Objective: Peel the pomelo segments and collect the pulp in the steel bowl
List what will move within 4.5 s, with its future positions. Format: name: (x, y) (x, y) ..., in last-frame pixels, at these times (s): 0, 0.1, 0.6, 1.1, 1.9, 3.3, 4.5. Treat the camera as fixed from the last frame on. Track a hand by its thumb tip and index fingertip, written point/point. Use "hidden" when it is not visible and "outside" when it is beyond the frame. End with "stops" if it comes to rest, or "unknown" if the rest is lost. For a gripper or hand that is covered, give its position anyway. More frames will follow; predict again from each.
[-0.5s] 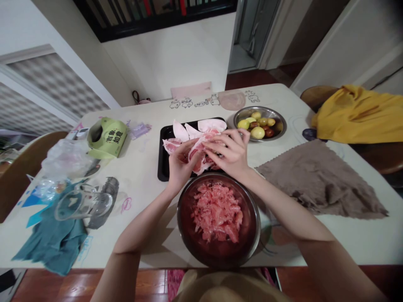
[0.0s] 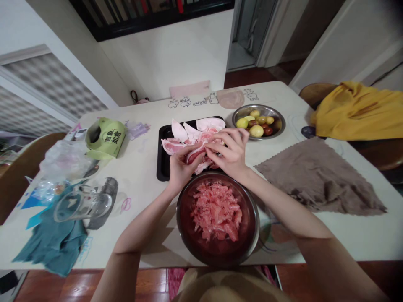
pink pomelo segment: (196, 154) (197, 155) (195, 154) (196, 157) (195, 159) (192, 156) (187, 154)
left hand: (206, 155)/(202, 145) (206, 156)/(204, 148) (205, 156)/(197, 146) (207, 160)/(195, 150) (200, 160)/(193, 154) (194, 157)/(196, 148) (185, 150)/(193, 145)
right hand: (206, 146)/(204, 147) (207, 146)/(205, 148) (201, 152)/(199, 144) (210, 148)/(202, 152) (207, 152)/(203, 157) (209, 151)/(199, 149) (195, 167)/(195, 168)

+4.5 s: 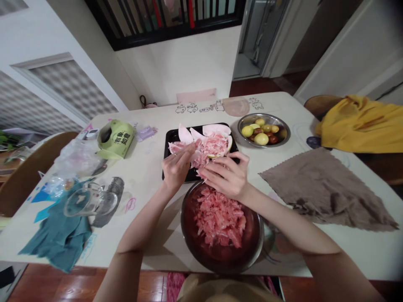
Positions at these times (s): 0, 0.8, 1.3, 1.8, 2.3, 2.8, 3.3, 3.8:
pink pomelo segment: (195, 158) (198, 153) (200, 158) (203, 162) (205, 165) (205, 163) (203, 162) (199, 153)
left hand: (193, 154)/(201, 149) (203, 152)/(201, 146) (207, 160)/(205, 151) (205, 161)/(209, 157) (203, 166)/(208, 162) (205, 164)/(212, 163) (206, 163)/(206, 160) (202, 154)/(198, 146)
right hand: (202, 170)/(203, 171) (217, 149)/(211, 148) (211, 156)/(204, 155) (214, 154)/(211, 157) (218, 160)/(210, 163) (222, 151)/(216, 159) (222, 151)/(217, 156) (209, 154)/(209, 154)

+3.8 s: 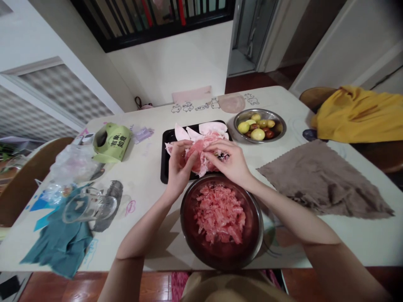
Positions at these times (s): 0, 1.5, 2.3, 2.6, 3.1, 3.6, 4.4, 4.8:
left hand: (198, 153)/(194, 145) (194, 149)/(183, 146) (202, 159)/(193, 154) (204, 159)/(195, 155) (197, 153)/(188, 149) (200, 158)/(198, 153) (201, 160)/(204, 155) (201, 160)/(202, 158)
right hand: (205, 153)/(205, 153) (216, 149)/(212, 153) (212, 153)/(207, 154) (212, 152)/(209, 155) (212, 145)/(210, 147) (209, 155)/(211, 159) (207, 154)/(207, 159) (205, 156)/(205, 161)

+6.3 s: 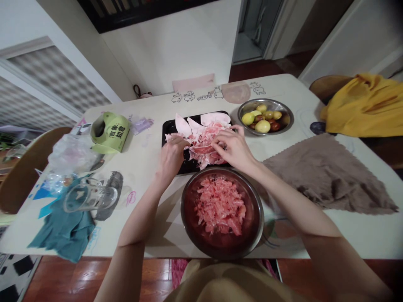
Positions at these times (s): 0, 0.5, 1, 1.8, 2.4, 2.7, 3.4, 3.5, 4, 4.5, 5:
pink pomelo segment: (186, 148) (186, 148) (196, 152) (196, 149) (198, 149) stops
left hand: (185, 143)/(191, 146) (183, 145)/(191, 147) (206, 152)/(206, 151) (199, 148)/(199, 154) (201, 150)/(200, 154) (198, 148)/(197, 153) (198, 149)/(198, 154) (196, 148)/(197, 153) (198, 149)/(199, 154) (196, 148)/(197, 153) (203, 152)/(203, 155)
right hand: (213, 142)/(215, 149) (216, 139)/(217, 147) (208, 147)/(206, 151) (209, 146)/(205, 147) (207, 152)/(203, 152) (208, 150)/(207, 151) (207, 149)/(206, 151) stops

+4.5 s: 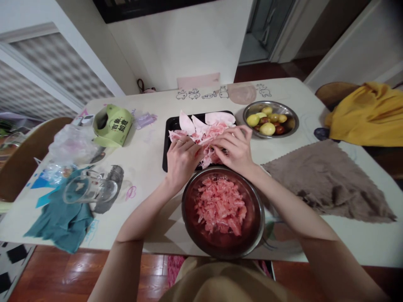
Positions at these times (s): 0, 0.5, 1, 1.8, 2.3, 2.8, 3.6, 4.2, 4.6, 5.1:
pink pomelo segment: (203, 146) (204, 146) (206, 150) (208, 153) (208, 149) (207, 149) (209, 148) (203, 147) (209, 150) (206, 147)
left hand: (201, 146)/(201, 152) (207, 151)/(208, 154) (209, 152)/(209, 152) (214, 159)/(214, 156) (208, 152)/(209, 153) (211, 151)/(213, 145) (211, 151)/(219, 142) (203, 145)/(207, 139) (213, 152)/(214, 146) (206, 151)/(213, 150)
right hand: (214, 145)/(211, 145) (213, 147)/(209, 148) (212, 150)/(208, 149) (215, 151)/(215, 152) (226, 140)/(224, 140) (221, 140)/(219, 142) (222, 135)/(223, 139) (220, 138)/(223, 140) (219, 144)/(216, 147) (223, 137)/(222, 140)

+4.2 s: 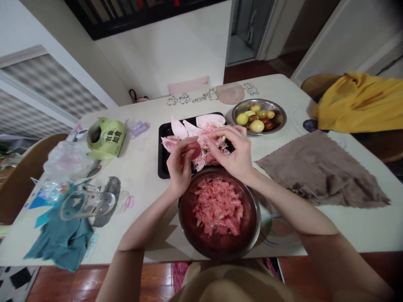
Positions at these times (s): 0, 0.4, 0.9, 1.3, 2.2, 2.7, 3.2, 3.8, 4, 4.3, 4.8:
pink pomelo segment: (193, 151) (198, 153) (196, 151) (191, 151) (198, 146) stops
left hand: (192, 150)/(196, 143) (202, 155)/(202, 149) (195, 154)/(202, 154) (193, 153)/(190, 147) (200, 151)/(200, 146) (196, 149)/(197, 147) (197, 151)/(195, 139) (199, 150)/(196, 144) stops
right hand: (207, 141)/(211, 143) (206, 147)/(204, 150) (211, 139)/(211, 142) (208, 141)/(208, 143) (205, 146)/(203, 141) (204, 148)/(201, 139) (201, 151)/(199, 140) (205, 144)/(202, 143) (207, 144)/(204, 146) (210, 142)/(207, 146) (207, 143)/(207, 147)

